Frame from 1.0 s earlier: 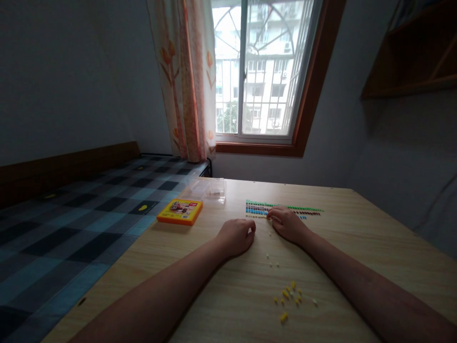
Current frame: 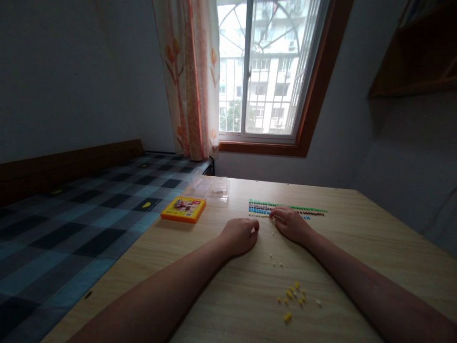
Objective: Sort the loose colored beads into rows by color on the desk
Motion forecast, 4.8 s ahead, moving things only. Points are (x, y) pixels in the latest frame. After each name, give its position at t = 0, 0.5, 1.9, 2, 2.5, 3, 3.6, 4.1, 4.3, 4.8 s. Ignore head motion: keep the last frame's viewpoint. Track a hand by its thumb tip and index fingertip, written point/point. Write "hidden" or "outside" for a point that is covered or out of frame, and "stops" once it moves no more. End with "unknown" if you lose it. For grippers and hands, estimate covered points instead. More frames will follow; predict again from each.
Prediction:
right hand: (279, 220)/(270, 219) (279, 220)/(270, 219) (278, 220)/(270, 219) (278, 220)/(270, 219) (278, 219)/(270, 219) (278, 219)/(268, 213) (277, 220)/(267, 214) (276, 222)/(264, 216) (279, 217)/(269, 213) (299, 194)/(293, 192)

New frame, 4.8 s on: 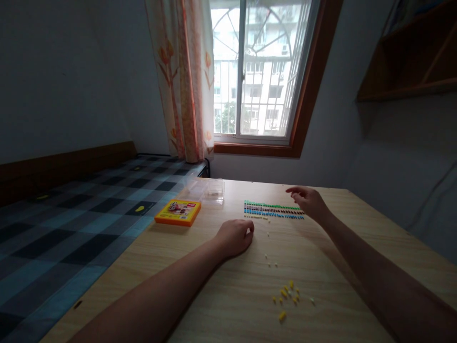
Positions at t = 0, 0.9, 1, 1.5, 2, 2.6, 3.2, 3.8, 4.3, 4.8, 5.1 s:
right hand: (293, 195)/(287, 193) (273, 232)/(268, 231) (274, 230)/(269, 230) (274, 222)/(272, 222) (273, 216)/(269, 216) (272, 217)/(269, 218) (269, 216)/(269, 218) (269, 217)/(268, 219) (275, 216)/(272, 218) (274, 219)/(269, 221) (272, 232)/(269, 232)

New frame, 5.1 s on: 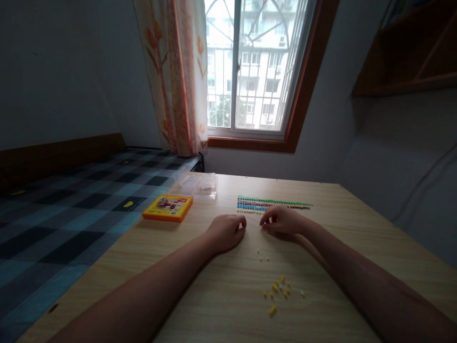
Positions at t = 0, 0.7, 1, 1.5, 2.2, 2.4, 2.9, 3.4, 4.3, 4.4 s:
small cream bead: (261, 227) (269, 216) (266, 214) (265, 214) (265, 214) (265, 214) (265, 214) (265, 214) (265, 214) hidden
small cream bead: (258, 251) (258, 251) (258, 251) (258, 251) (258, 249) (259, 249) (272, 214) stops
right hand: (265, 228)/(261, 227) (272, 217)/(267, 219) (270, 215)/(264, 216) (263, 232)/(264, 234) (263, 250)/(259, 251) (265, 249)/(261, 250) (276, 217)/(273, 218) (275, 217)/(272, 217) (272, 218)/(270, 218) (274, 233)/(271, 232)

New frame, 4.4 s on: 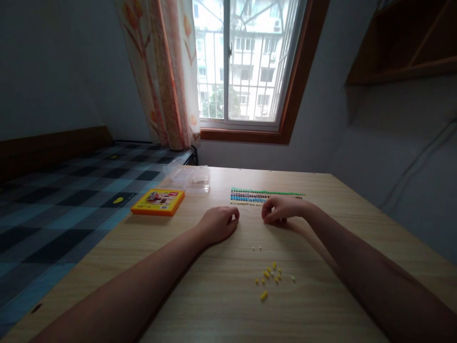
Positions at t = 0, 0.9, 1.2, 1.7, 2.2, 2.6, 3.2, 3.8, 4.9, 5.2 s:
small cream bead: (261, 249) (273, 216) (266, 206) (266, 205) (265, 206) (263, 207) (263, 207) hidden hidden hidden
small cream bead: (253, 249) (253, 249) (253, 249) (253, 249) (253, 249) (254, 247) (254, 246) (263, 245) (254, 222) (256, 224)
right hand: (266, 223)/(264, 222) (275, 221)/(276, 219) (267, 209)/(268, 209) (264, 205)/(267, 207) (260, 214)/(263, 214) (256, 249)/(260, 244) (262, 245)/(259, 249) (272, 244)/(269, 249) (261, 222)/(256, 226) (260, 214)/(256, 217)

